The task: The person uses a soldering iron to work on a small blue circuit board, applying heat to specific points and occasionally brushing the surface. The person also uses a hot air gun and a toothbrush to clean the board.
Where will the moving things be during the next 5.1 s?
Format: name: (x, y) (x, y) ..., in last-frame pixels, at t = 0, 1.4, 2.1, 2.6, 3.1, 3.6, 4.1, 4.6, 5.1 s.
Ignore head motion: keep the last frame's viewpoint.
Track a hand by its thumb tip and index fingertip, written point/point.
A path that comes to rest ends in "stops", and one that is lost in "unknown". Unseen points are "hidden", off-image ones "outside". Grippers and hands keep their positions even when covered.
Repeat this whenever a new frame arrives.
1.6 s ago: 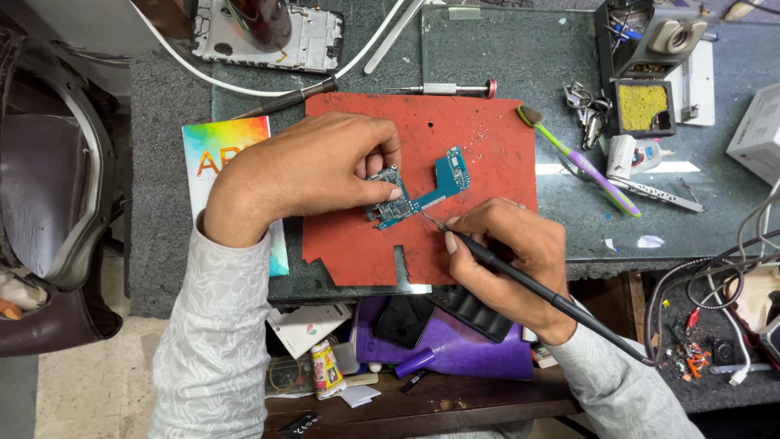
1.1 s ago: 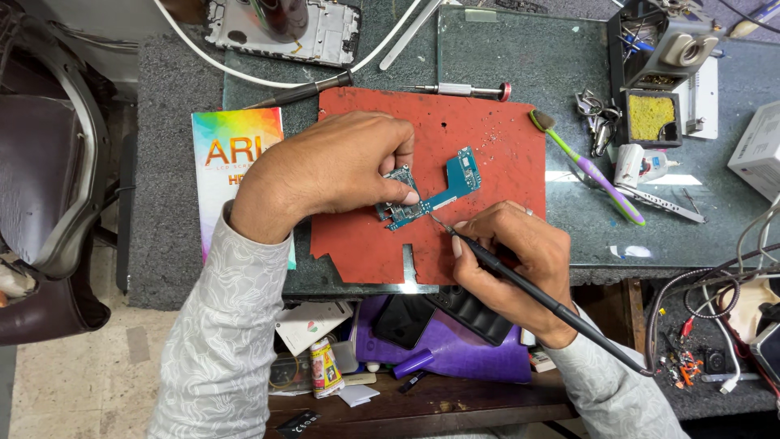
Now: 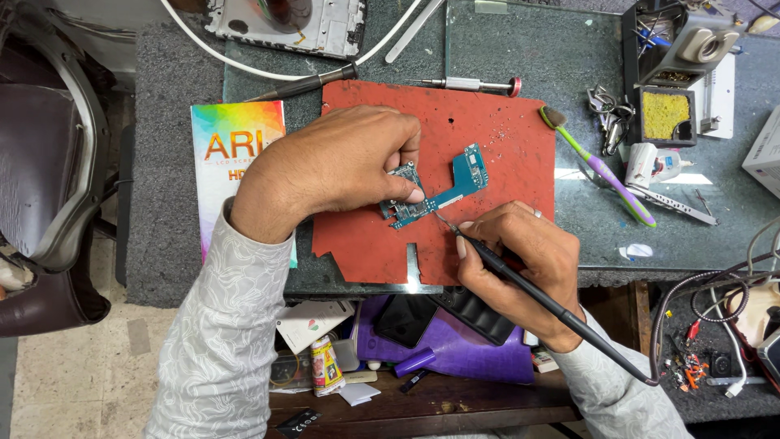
black soldering iron: (539, 295) (538, 295) (537, 296) (539, 294) (537, 295) (515, 302) stops
right hand: (462, 244)/(476, 241) (461, 244)/(471, 238) (459, 243)/(471, 240) (463, 242)/(474, 239) (462, 243)/(473, 240) (459, 252)/(460, 243) stops

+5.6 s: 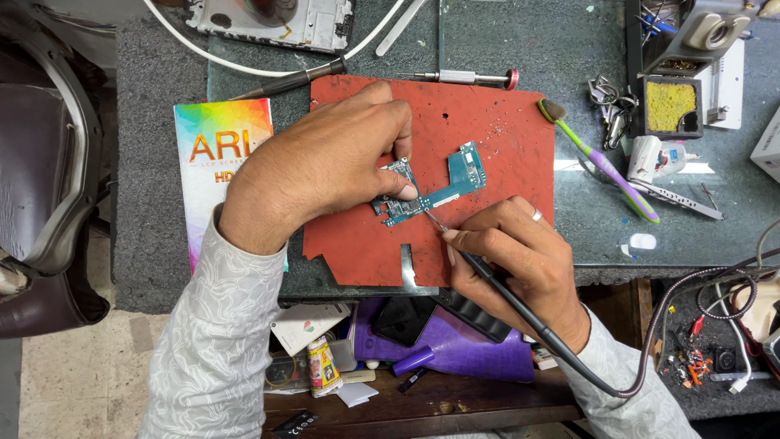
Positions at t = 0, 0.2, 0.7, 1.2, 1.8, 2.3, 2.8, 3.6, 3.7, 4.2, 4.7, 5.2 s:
right hand: (455, 249)/(454, 240) (455, 245)/(456, 239) (452, 246)/(456, 241) (453, 245)/(457, 239) (455, 248)/(458, 242) (456, 249)/(458, 244) (458, 251)/(461, 243) (448, 245)/(454, 243) (444, 249)/(449, 244) (445, 243)/(450, 240) (442, 247)/(445, 239) (436, 250)/(441, 242)

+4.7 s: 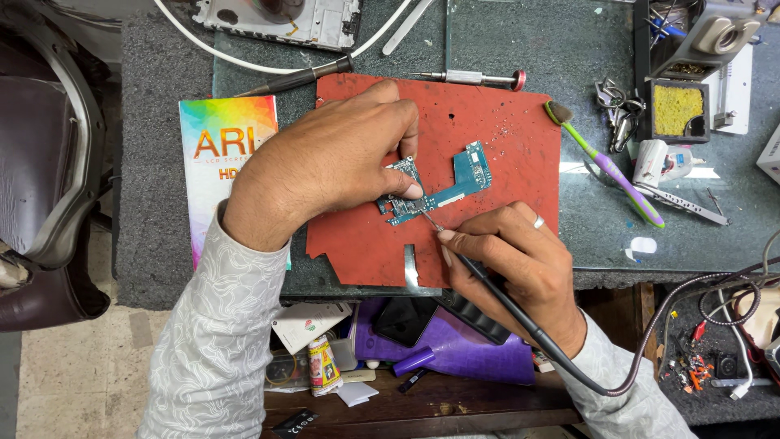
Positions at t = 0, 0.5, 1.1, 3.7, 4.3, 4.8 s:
black soldering iron: (506, 301) (502, 301) (504, 301) hidden (658, 220) (636, 207)
small blue circuit board: (435, 198) (437, 198) (436, 198) hidden (471, 160) hidden
left hand: (414, 197)/(396, 153) (415, 197)/(395, 153) (416, 198)/(396, 153) (428, 177)/(398, 108) (447, 185)/(444, 111) unknown
right hand: (446, 248)/(450, 240) (440, 250)/(446, 243) (441, 251)/(445, 243) (398, 193)/(399, 168) (571, 146)/(572, 124) (637, 159)/(604, 154)

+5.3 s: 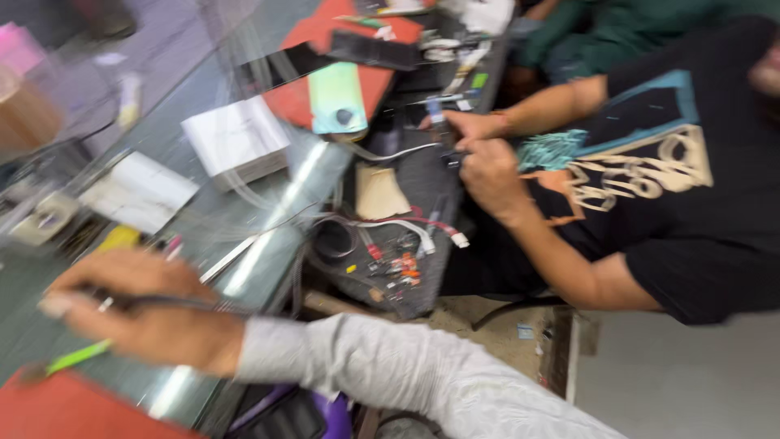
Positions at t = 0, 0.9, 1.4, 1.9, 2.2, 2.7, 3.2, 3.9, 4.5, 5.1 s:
black soldering iron: (140, 301) (148, 270) (128, 333) (107, 396) (203, 320) (146, 383) (161, 416) stops
left hand: (116, 438)/(73, 397) (168, 418)/(130, 377) (183, 370)/(152, 334) unknown
right hand: (64, 304)/(71, 295) (88, 259)/(96, 253) (327, 243)/(330, 230) (343, 231)/(337, 223) (110, 363)/(88, 357) (82, 425)/(77, 425) outside outside outside outside

